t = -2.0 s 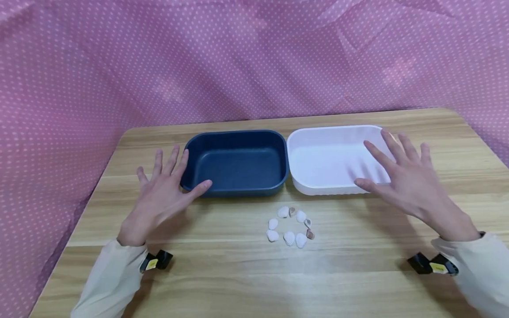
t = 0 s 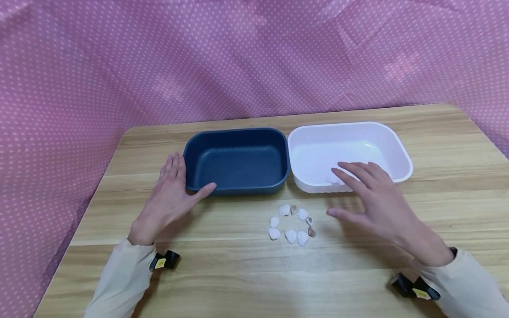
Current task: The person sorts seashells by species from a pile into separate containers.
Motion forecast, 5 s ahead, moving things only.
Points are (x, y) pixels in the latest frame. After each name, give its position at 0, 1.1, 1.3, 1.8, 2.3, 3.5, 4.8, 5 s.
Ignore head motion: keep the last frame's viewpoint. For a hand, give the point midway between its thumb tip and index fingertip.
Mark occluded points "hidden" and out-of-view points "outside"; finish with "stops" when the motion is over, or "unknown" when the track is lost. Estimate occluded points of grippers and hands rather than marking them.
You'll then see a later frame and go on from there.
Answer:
right hand: (326, 190) (297, 224) (293, 227) (287, 236) (289, 240) (285, 239) (286, 240) (283, 234)

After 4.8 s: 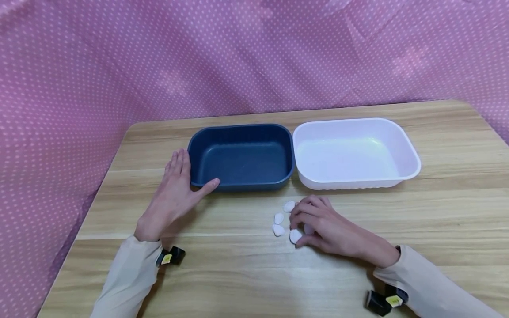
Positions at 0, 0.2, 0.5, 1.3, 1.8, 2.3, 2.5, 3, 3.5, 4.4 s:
white ribbed clam shell: (295, 236) (293, 228) (286, 217) (263, 177) (255, 168) (256, 166) (260, 179) stops
right hand: (290, 237) (288, 231) (282, 218) (259, 177) (250, 167) (251, 165) (255, 164) (262, 163) (278, 185) (306, 226)

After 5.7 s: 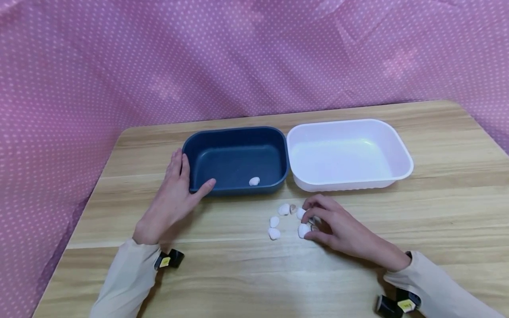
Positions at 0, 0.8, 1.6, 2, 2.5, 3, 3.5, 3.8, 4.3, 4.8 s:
white ribbed clam shell: (304, 231) (296, 222) (262, 191) (251, 171) (242, 157) (240, 144) (241, 148) (247, 159) stops
right hand: (299, 230) (292, 223) (259, 192) (248, 172) (240, 157) (238, 145) (240, 148) (243, 145) (270, 170) (292, 208)

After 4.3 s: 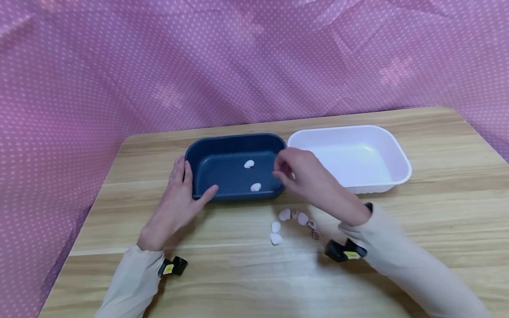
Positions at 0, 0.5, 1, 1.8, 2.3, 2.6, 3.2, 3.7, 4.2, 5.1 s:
small round white clam shell: (302, 218) (302, 218) (302, 218) (302, 220) (298, 217) (297, 215) (293, 215) (282, 196) (268, 183) (246, 174)
right hand: (271, 174) (293, 212) (300, 218) (298, 220) (295, 219) (294, 218) (290, 216) (280, 198) (265, 183) (242, 174)

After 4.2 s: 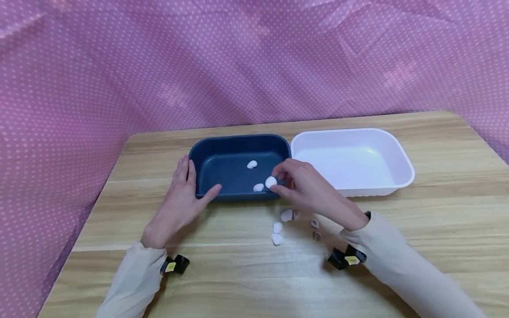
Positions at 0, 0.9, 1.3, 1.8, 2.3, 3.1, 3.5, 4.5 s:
small round white clam shell: (271, 183) (249, 174) (239, 174) (243, 175) stops
right hand: (268, 183) (246, 174) (236, 174) (240, 174) (239, 170) (262, 201) (270, 224) (271, 240)

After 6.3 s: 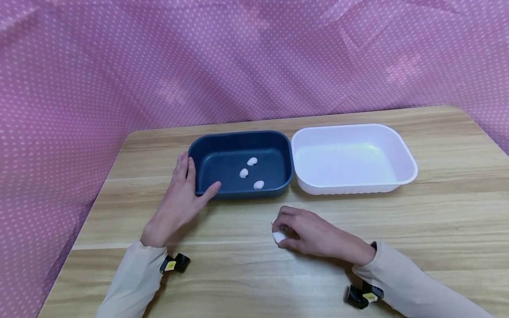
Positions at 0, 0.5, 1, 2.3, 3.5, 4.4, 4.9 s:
white fan-shaped clam shell: (279, 237) (277, 234) (278, 224) (267, 194) (258, 172) (256, 172) hidden
right hand: (271, 238) (271, 236) (271, 227) (261, 197) (254, 173) (253, 173) (249, 166)

